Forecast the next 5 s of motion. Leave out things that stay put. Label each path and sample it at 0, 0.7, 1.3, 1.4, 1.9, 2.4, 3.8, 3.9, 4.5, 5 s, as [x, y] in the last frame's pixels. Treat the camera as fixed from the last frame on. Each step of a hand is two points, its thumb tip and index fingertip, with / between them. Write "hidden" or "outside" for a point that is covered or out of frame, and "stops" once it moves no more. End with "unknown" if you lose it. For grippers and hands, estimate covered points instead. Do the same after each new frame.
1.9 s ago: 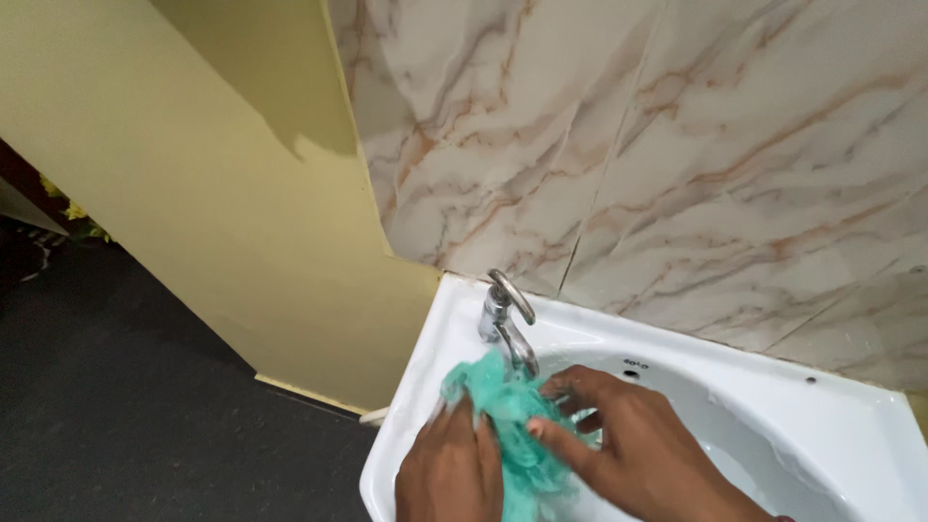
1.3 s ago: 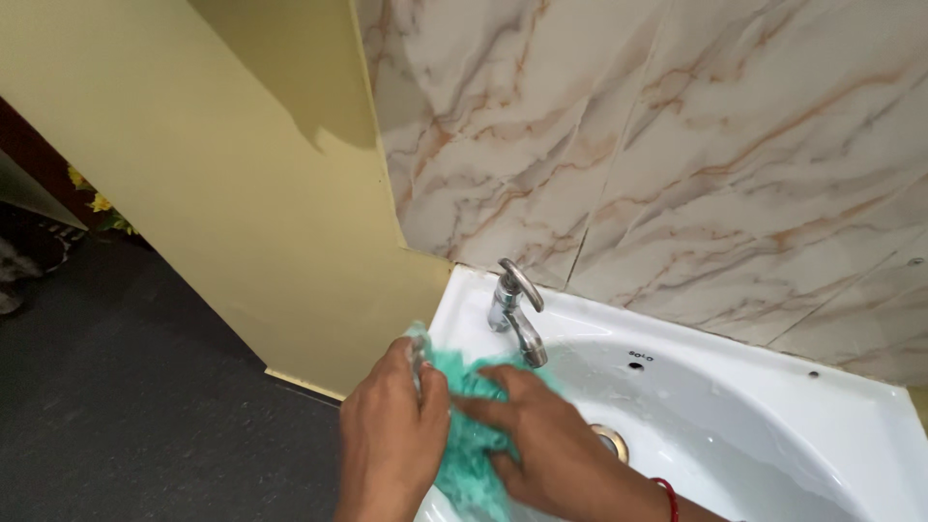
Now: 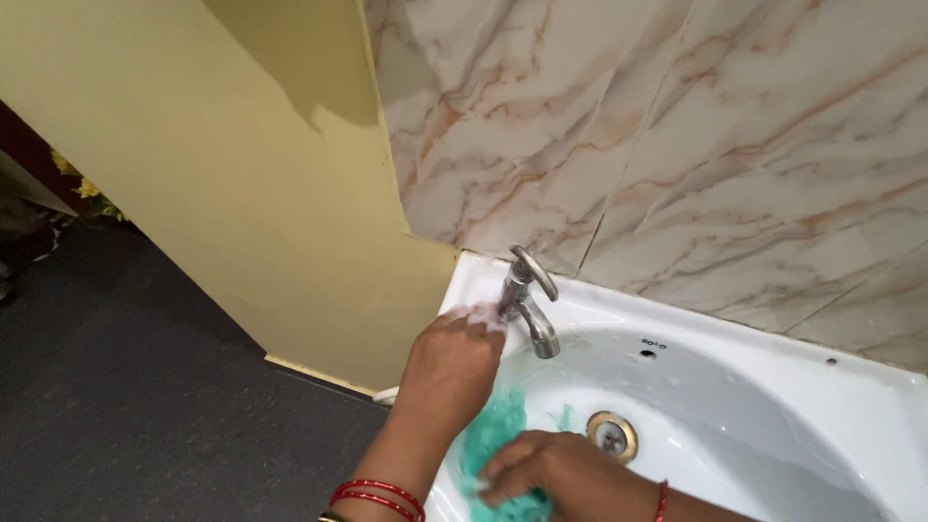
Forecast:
green mesh scrubber: [505, 461] [509, 452] [508, 448] [516, 461] [507, 466] [501, 448] [509, 446] [510, 438] [515, 453] [505, 437]
left hand: [482, 350]/[488, 351] [487, 346]/[500, 334] [488, 347]/[503, 334] [489, 349]/[504, 336] [491, 347]/[504, 334] [490, 347]/[502, 335] [497, 344]/[508, 336] stops
right hand: [543, 513]/[482, 499] [512, 496]/[486, 484] [494, 482]/[470, 468] [524, 515]/[490, 508] [513, 520]/[475, 505] [496, 514]/[453, 506] outside/[453, 510] [480, 502]/[438, 479] outside/[447, 507] [488, 507]/[436, 478]

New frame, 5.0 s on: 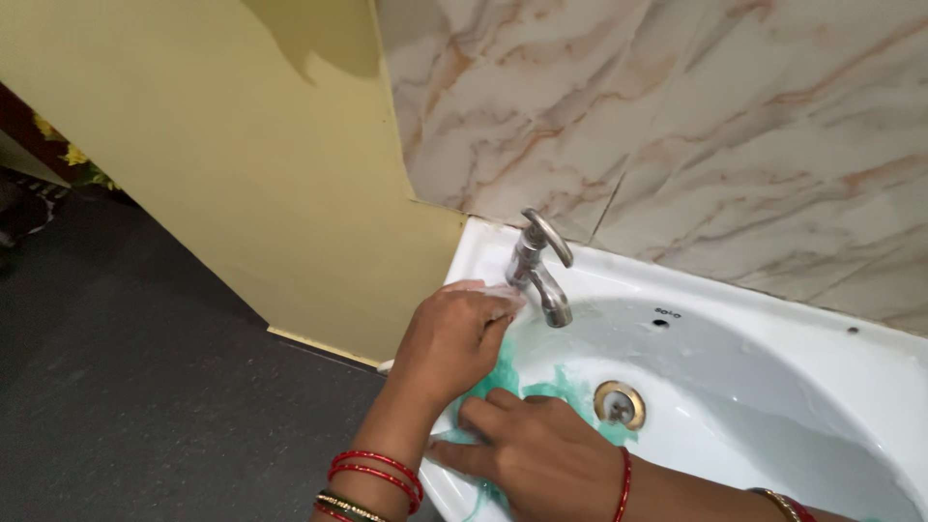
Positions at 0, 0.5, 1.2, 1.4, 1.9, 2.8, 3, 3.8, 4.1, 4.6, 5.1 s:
green mesh scrubber: [515, 410] [530, 421] [530, 418] [530, 410] [532, 410] [536, 419] [525, 410] [521, 413] [525, 422] [528, 421] [547, 435]
right hand: [497, 480]/[443, 451] [496, 508]/[455, 470] [492, 498]/[451, 458] [484, 477]/[446, 443] [479, 476]/[452, 444] [490, 490]/[441, 462] [497, 477]/[436, 446] [509, 486]/[442, 452] [506, 491]/[443, 457] [505, 490]/[447, 450] [521, 516]/[457, 496]

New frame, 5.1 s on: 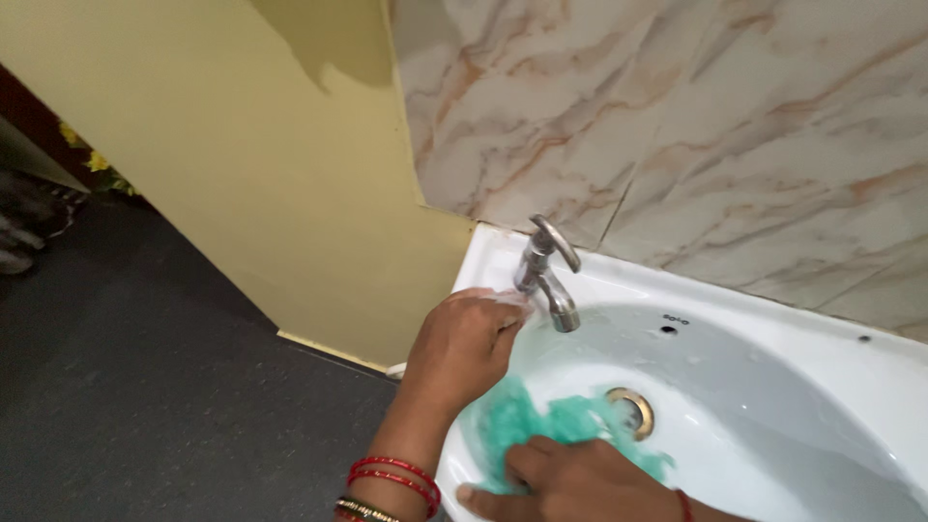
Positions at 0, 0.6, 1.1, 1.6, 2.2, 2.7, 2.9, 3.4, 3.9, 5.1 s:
green mesh scrubber: [548, 435] [528, 422] [530, 426] [546, 431] [523, 422] [528, 423] [535, 429] [532, 420] [562, 411] [496, 419]
right hand: [523, 516]/[460, 496] [532, 467]/[441, 460] [526, 502]/[452, 483] outside/[474, 517] [525, 465]/[435, 468] [528, 478]/[446, 476] [553, 496]/[470, 507] [526, 487]/[444, 480] [527, 486]/[519, 407] [501, 462]/[483, 404]

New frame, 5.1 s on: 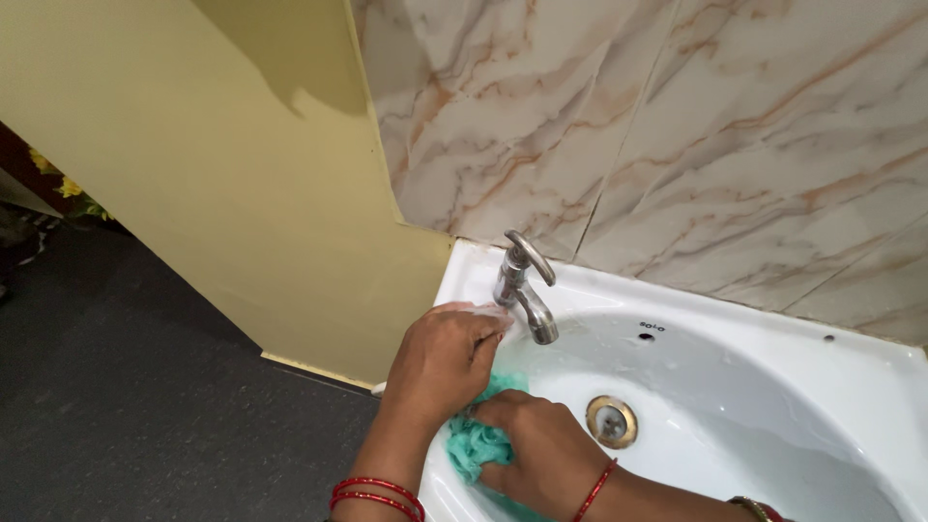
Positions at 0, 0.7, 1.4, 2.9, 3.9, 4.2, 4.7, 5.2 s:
green mesh scrubber: [486, 435] [494, 439] [509, 398] [533, 402] [543, 419] [555, 408] [562, 395] [576, 382]
left hand: [494, 333]/[506, 322] [498, 335]/[508, 323] [487, 330]/[510, 317] [484, 332]/[509, 322] [525, 328]/[493, 270] [522, 337]/[492, 264] [516, 339]/[495, 267] [504, 345]/[499, 270]
right hand: [491, 478]/[473, 420] [483, 429]/[487, 390] [523, 435]/[515, 347] [539, 415]/[549, 344] [546, 384]/[571, 350] [559, 358]/[571, 356] [585, 336]/[582, 319] [566, 339]/[572, 319]

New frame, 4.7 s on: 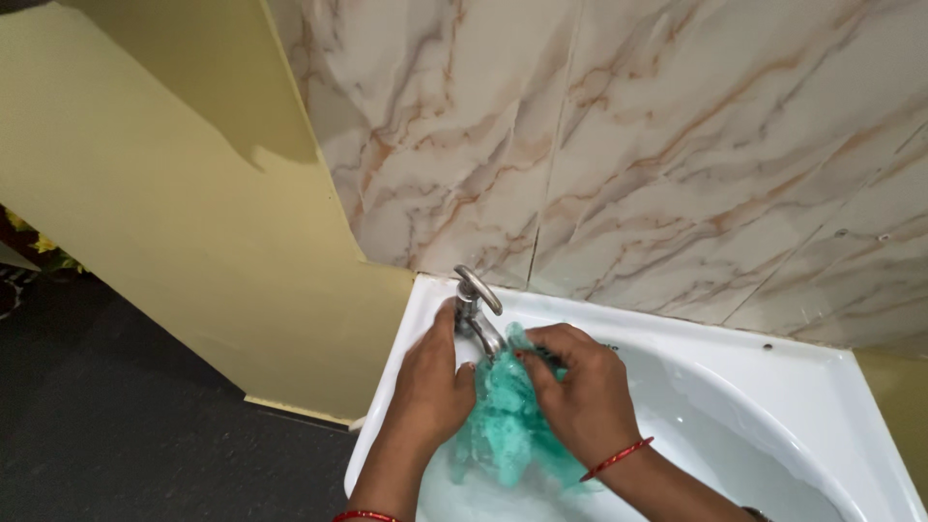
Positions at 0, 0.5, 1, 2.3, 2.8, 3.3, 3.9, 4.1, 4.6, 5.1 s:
green mesh scrubber: [510, 416] [522, 402] [576, 426] [492, 364] [516, 386] [492, 365] [489, 367] [498, 364] [509, 393] [498, 385]
left hand: [469, 365]/[446, 298] [458, 371]/[450, 300] [449, 372]/[447, 297] [465, 375]/[451, 300] [447, 376]/[451, 295] [468, 371]/[445, 297] [469, 374]/[452, 297] [446, 383]/[453, 298] stops
right hand: [529, 358]/[526, 342] [511, 362]/[518, 343] [543, 448]/[526, 434] [508, 383]/[477, 340] [533, 395]/[496, 356] [507, 386]/[476, 334] [507, 391]/[471, 342] [519, 373]/[486, 324] [526, 382]/[490, 343] [518, 390]/[478, 342]

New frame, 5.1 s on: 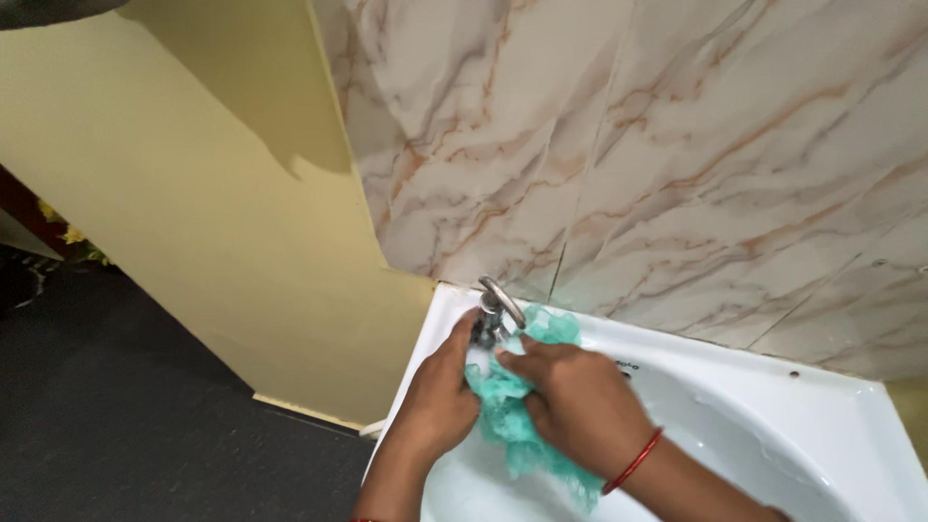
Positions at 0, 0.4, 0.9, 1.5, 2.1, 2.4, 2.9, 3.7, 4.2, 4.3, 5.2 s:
green mesh scrubber: [519, 396] [520, 387] [531, 415] [543, 419] [540, 328] [537, 344] [517, 336] [504, 424] [508, 430] [504, 403] [528, 379]
right hand: [540, 402]/[501, 351] [536, 384]/[508, 331] [550, 394]/[517, 355] [566, 391]/[529, 351] [579, 356]/[535, 293] [568, 362]/[525, 310] [536, 358]/[508, 299] [504, 380]/[510, 354] [501, 389]/[528, 364] [502, 388]/[515, 333] [543, 334]/[541, 302]

